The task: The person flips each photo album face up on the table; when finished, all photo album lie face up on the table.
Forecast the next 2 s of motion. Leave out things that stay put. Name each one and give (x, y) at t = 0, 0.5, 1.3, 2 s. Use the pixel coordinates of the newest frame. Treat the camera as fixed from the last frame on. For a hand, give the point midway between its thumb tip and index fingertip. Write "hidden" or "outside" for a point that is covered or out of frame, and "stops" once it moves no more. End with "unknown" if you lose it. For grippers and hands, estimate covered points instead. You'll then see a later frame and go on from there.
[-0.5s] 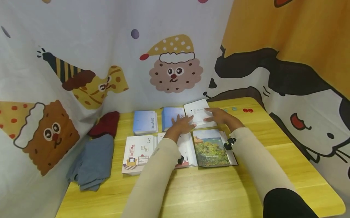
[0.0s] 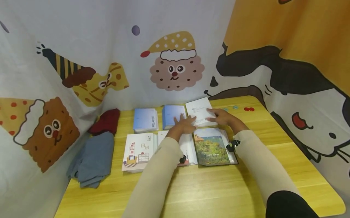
left hand: (198, 122) (202, 119) (203, 107) (200, 112)
right hand: (208, 113) (213, 108) (210, 108) (211, 115)

